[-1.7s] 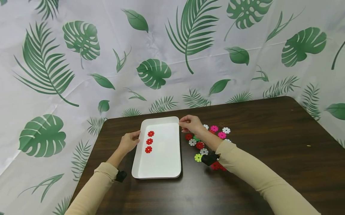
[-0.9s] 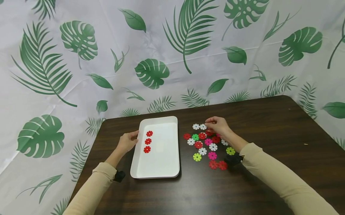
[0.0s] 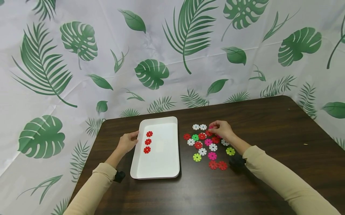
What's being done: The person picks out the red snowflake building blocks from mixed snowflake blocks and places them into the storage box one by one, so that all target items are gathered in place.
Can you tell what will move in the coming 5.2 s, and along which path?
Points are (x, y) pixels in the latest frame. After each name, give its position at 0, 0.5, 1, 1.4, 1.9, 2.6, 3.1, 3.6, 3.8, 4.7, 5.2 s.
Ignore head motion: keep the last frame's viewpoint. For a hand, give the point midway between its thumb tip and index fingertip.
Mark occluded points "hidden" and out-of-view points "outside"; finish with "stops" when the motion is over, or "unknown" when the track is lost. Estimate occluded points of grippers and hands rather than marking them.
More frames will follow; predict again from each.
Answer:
red snowflake block: (209, 133) (210, 133) (209, 132) (210, 132) (210, 133) (209, 130) (194, 127) (175, 132) (169, 134) (146, 147) (145, 154)
right hand: (211, 128) (210, 130) (210, 132) (210, 132) (212, 130) (210, 127) (197, 125) (178, 129) (172, 131) (148, 144) (146, 151)

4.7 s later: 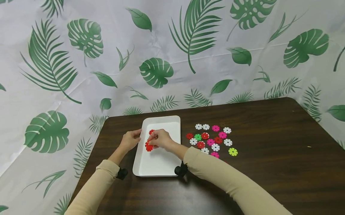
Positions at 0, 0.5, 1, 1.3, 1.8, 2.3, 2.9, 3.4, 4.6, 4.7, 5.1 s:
red snowflake block: (149, 145) (148, 152) (149, 155) stops
right hand: (151, 142) (149, 149) (150, 152) (150, 153) (149, 153) (149, 153) (149, 152) (151, 146) (200, 129) (204, 130) (214, 133)

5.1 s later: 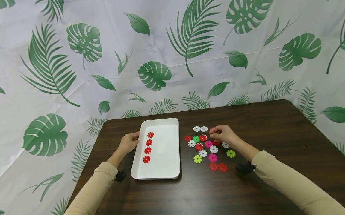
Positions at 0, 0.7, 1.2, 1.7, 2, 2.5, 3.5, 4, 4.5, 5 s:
red snowflake block: (217, 142) (217, 142) (216, 141) (216, 141) (216, 142) (216, 142) (214, 140) (206, 138) (192, 136) (175, 141)
right hand: (212, 135) (217, 139) (217, 141) (217, 141) (218, 141) (217, 141) (217, 138) (209, 136) (195, 135) (177, 139)

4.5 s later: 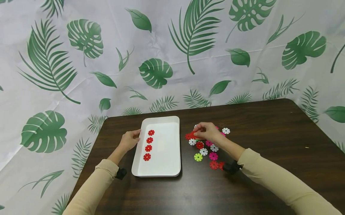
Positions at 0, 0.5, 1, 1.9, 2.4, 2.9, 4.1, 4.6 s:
red snowflake block: (193, 135) (176, 139) (157, 151) (146, 167) stops
right hand: (196, 133) (177, 137) (159, 149) (148, 164) (147, 165) (148, 164) (147, 163) (149, 158)

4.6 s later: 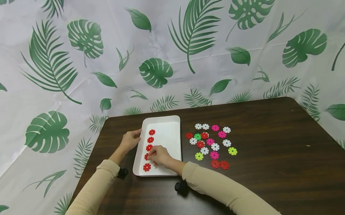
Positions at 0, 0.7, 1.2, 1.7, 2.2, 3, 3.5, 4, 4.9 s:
right hand: (150, 158) (161, 143) (177, 133) (192, 129) (202, 129) (205, 134) (205, 135) (206, 134) (204, 129)

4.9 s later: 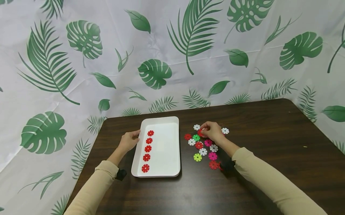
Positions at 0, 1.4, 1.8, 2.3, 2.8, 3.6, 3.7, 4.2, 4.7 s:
red snowflake block: (202, 133) (163, 127) (162, 128) stops
right hand: (203, 130) (164, 126) (164, 126) (164, 128) (165, 128) (165, 126) (165, 125) (167, 121) (182, 120)

